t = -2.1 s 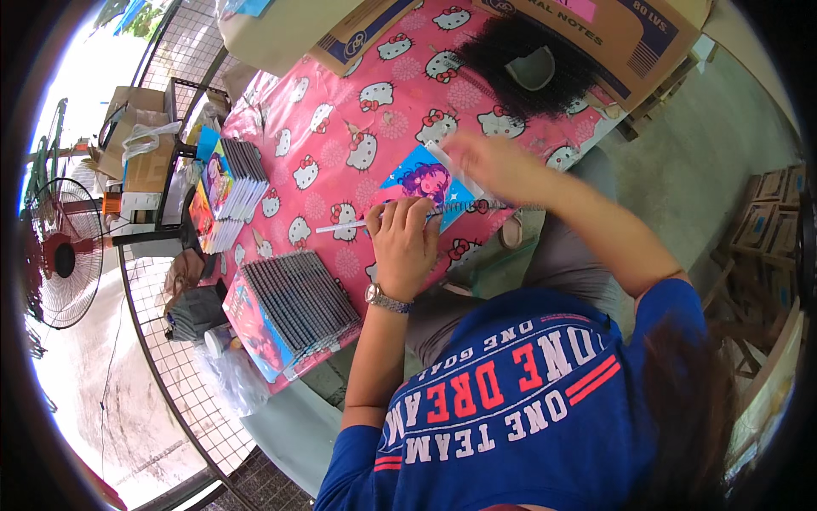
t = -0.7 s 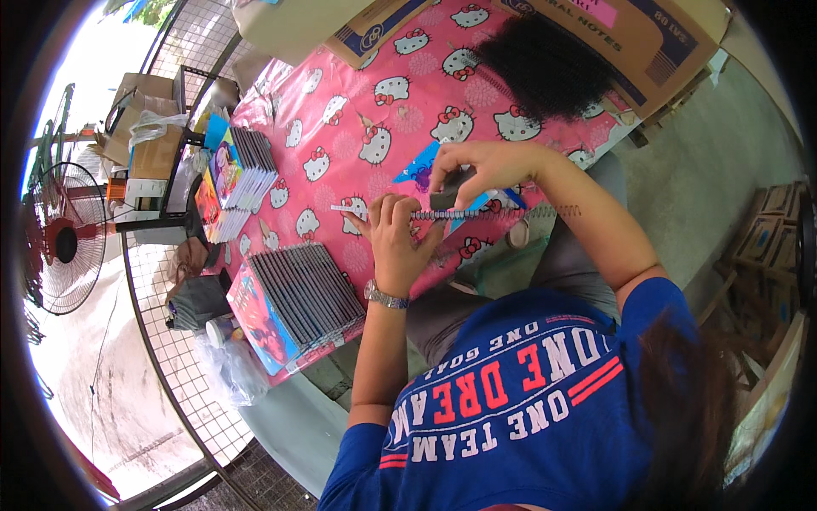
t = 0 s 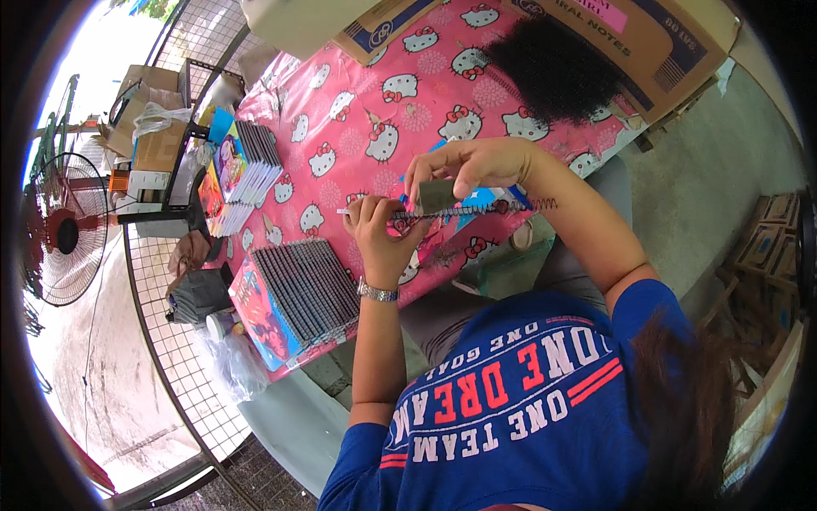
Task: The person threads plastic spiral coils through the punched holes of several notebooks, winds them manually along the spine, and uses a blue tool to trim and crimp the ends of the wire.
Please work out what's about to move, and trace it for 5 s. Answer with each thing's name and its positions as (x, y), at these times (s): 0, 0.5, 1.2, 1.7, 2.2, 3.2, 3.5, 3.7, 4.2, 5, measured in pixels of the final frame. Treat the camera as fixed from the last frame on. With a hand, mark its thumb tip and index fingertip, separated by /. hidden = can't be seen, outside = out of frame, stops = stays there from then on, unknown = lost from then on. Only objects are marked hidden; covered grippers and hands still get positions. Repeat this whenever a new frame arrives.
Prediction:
dark green rubber pad: (437, 195) (432, 190) (398, 197) (569, 72) (565, 82) stops
blue-handled pliers: (517, 195) (517, 195) (517, 195) (517, 195) (426, 240) (505, 173) stops
pink and blue Glam Girl notebook: (419, 215) (429, 217) (437, 217) (410, 182) (410, 171) (254, 320) (260, 314) stops
pink and blue Glam Girl notebook: (440, 220) (440, 220) (440, 220) (440, 220) (440, 220) (440, 220) (440, 220) (440, 220) (439, 194) (405, 206)
black spiral coil: (472, 210) (470, 212) (449, 213) (397, 168) (396, 162) (274, 303) stops
black spiral coil: hidden hidden hidden hidden hidden hidden hidden hidden (503, 117) (501, 187)
left hand: (424, 222)/(402, 208) (427, 222)/(402, 207) (398, 219)/(385, 205) (371, 223)/(364, 213) (377, 219)/(369, 210) (246, 366)/(241, 361) (264, 359)/(258, 356) (242, 358)/(236, 355) (416, 174)/(413, 166) (423, 205)/(412, 196)
right hand: (459, 198)/(417, 200) (447, 210)/(429, 191) (416, 210)/(392, 207) (542, 104)/(544, 70) (451, 250)/(433, 206) (508, 122)/(513, 112) (525, 97)/(528, 89) (518, 92)/(515, 78) (501, 123)/(491, 111) (472, 191)/(455, 181)

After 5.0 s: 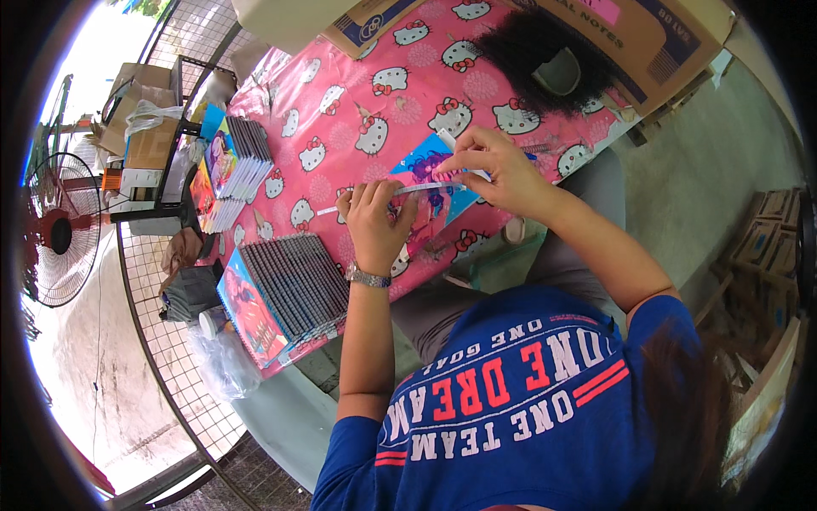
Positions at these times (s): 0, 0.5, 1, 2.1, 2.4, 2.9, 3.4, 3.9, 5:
dark green rubber pad: (558, 73) (558, 73) (558, 73) (529, 86) (448, 179) (442, 190) (434, 187) (413, 183) (387, 186)
pink and blue Glam Girl notebook: (393, 198) (391, 196) (391, 194) (389, 200) (399, 203) (404, 203) (408, 203) (415, 206) (429, 206)
black spiral coil: (492, 179) (491, 184) (459, 186) (481, 185) (481, 198) (486, 204) (474, 202) (466, 206) (443, 206)
left hand: (413, 198)/(401, 188) (412, 193)/(399, 185) (444, 187)/(437, 172) (422, 201)/(405, 191) (430, 210)/(414, 198) (437, 212)/(416, 200) (439, 215)/(410, 198) (410, 209)/(390, 195) (392, 206)/(374, 192)
right hand: (461, 183)/(444, 172) (462, 185)/(449, 178) (456, 186)/(444, 159) (526, 100)/(529, 74) (455, 195)/(432, 187) (461, 190)/(426, 192) (448, 207)/(435, 190) (428, 196)/(407, 183) (398, 185)/(384, 188)

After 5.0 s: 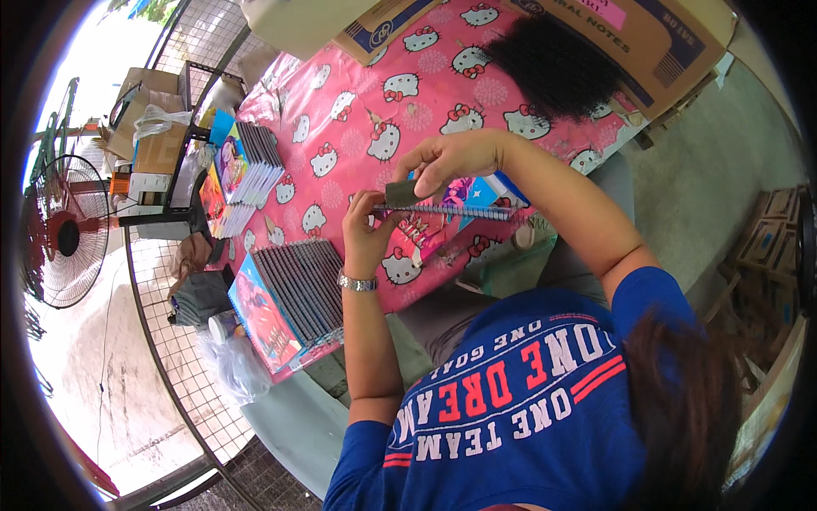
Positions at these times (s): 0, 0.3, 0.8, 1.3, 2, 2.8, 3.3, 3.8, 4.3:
dark green rubber pad: (402, 193) (427, 149) (496, 128) (489, 122) (480, 116) (403, 211) (574, 91) stops
blue-handled pliers: (516, 189) (516, 189) (516, 189) (516, 189) (516, 189) (516, 189) (502, 177) (412, 256) (440, 240)
pink and blue Glam Girl notebook: (442, 212) (441, 206) (426, 224) (453, 213) (455, 222) (450, 228) (419, 183) (418, 185) (377, 220)
black spiral coil: (456, 212) (451, 201) (397, 216) (460, 204) (462, 217) (460, 226) (405, 169) (409, 170) (382, 198)
left hand: (404, 213)/(387, 199) (402, 211)/(386, 202) (397, 222)/(386, 210) (406, 223)/(395, 211) (409, 226)/(399, 216) (403, 228)/(394, 216) (373, 228)/(374, 222) (384, 232)/(378, 225) (344, 249)/(330, 239)
right hand: (412, 192)/(397, 195) (418, 168)/(416, 146) (415, 215)/(418, 200) (473, 131)/(466, 105) (481, 127)/(488, 107) (427, 212)/(410, 211) (513, 187)/(505, 149) (438, 275)/(413, 232) (463, 252)/(438, 215)

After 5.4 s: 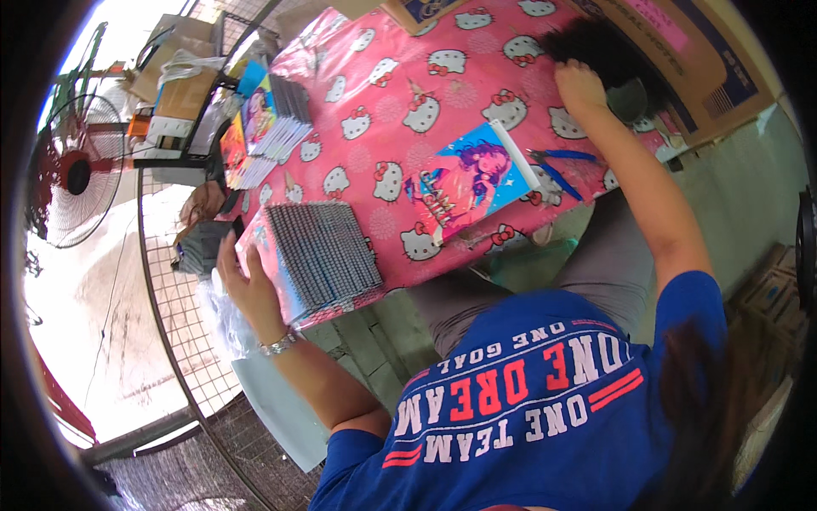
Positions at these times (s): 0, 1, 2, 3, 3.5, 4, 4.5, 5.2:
dark green rubber pad: (627, 101) (627, 101) (627, 101) (627, 101) (611, 103) (565, 145) (559, 177) (513, 197)
pink and blue Glam Girl notebook: (471, 184) (426, 198) (434, 196) (436, 192) (438, 195) (441, 194) (435, 196) (433, 199)
black spiral coil: hidden (539, 187) (528, 195) (517, 192) (529, 194) (541, 191) (533, 214) (559, 225)
left hand: (250, 245)/(231, 235) (453, 201)/(451, 188) (474, 201)/(459, 193) (494, 197)/(492, 178) (494, 206)/(492, 191) (493, 214)/(491, 199) (500, 209)/(493, 194) (486, 213)/(464, 198)
right hand: (565, 75)/(566, 73) (520, 189)/(499, 175) (516, 193)/(491, 181) (510, 195)/(503, 170) (599, 112)/(610, 85) (543, 173)/(537, 138) (570, 148)/(516, 172) (511, 207)/(486, 200)

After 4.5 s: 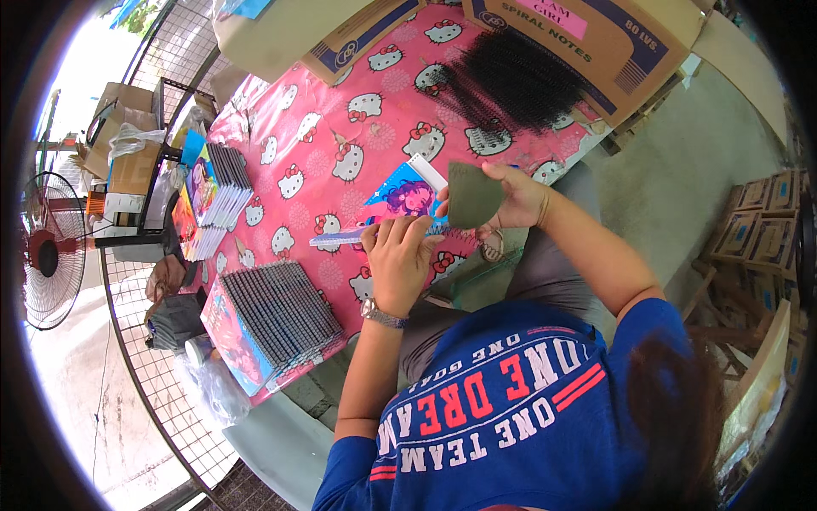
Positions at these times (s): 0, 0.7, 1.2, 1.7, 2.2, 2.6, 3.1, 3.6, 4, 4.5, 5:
dark green rubber pad: (472, 195) (430, 225) (416, 231) (413, 236) (385, 244) (386, 257) (359, 263) (342, 266) (374, 246) (369, 240) (515, 84)
pink and blue Glam Girl notebook: (374, 236) (373, 240) (379, 248) (381, 251) (383, 249) (388, 260) (393, 267) (411, 259) (431, 251) (428, 252) (389, 220)
black spiral coil: (466, 234) (493, 239) (479, 228) (469, 242) (454, 241) (454, 245) (436, 256) (434, 245) (453, 247) (441, 250) (380, 211)
left hand: (433, 236)/(423, 224) (423, 243)/(399, 233) (428, 253)/(401, 240) (419, 256)/(391, 243) (401, 253)/(373, 241) (402, 266)/(376, 256) (392, 278)/(365, 268) (378, 275)/(361, 266) (392, 265)/(376, 250) (391, 264)/(368, 249) (356, 265)/(352, 265)
right hand: (484, 164)/(440, 199) (438, 234)/(416, 232) (437, 246)/(416, 234) (430, 249)/(405, 243) (403, 245)/(389, 238) (401, 260)/(383, 253) (387, 267)/(370, 258) (375, 263)/(357, 261) (404, 251)/(378, 248) (391, 251)/(374, 247) (493, 140)/(489, 105)

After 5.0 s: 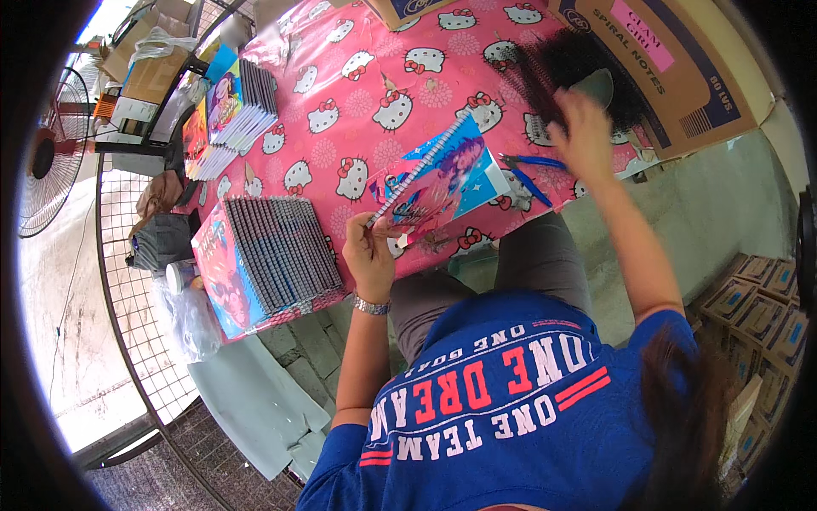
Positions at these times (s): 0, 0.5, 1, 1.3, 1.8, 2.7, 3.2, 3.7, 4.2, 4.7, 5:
blue-handled pliers: (527, 171) (483, 195) (429, 243) (451, 238) (531, 172) stops
pink and blue Glam Girl notebook: (430, 179) (443, 186) (441, 176) (403, 188) (223, 273) stops
pink and blue Glam Girl notebook: (454, 189) (454, 189) (454, 189) (454, 189) (454, 189) (447, 180) (431, 170) (389, 202) stops
black spiral coil: (421, 166) (436, 175) (432, 170) (402, 177) (248, 253) stops
black spiral coil: hidden hidden hidden hidden hidden (544, 86) (540, 146) (514, 170) (481, 201) stops
left hand: (384, 216)/(379, 214) (396, 224)/(390, 214) (400, 228)/(395, 212) (341, 241)/(327, 228) (212, 323)/(203, 319) (424, 162)/(419, 140) (411, 178)/(413, 161) (420, 189)/(413, 174) (429, 211)/(424, 197) (441, 203)/(430, 191) (449, 204)/(443, 185)
right hand: (553, 133)/(561, 99) (482, 220)/(485, 176) (440, 264)/(424, 227) (457, 252)/(440, 219) (537, 135)/(540, 124) (546, 97)/(546, 91) (532, 169)/(520, 154) (443, 215)/(446, 161) (471, 195)/(458, 187) (469, 208)/(456, 192) (473, 200)/(465, 185)

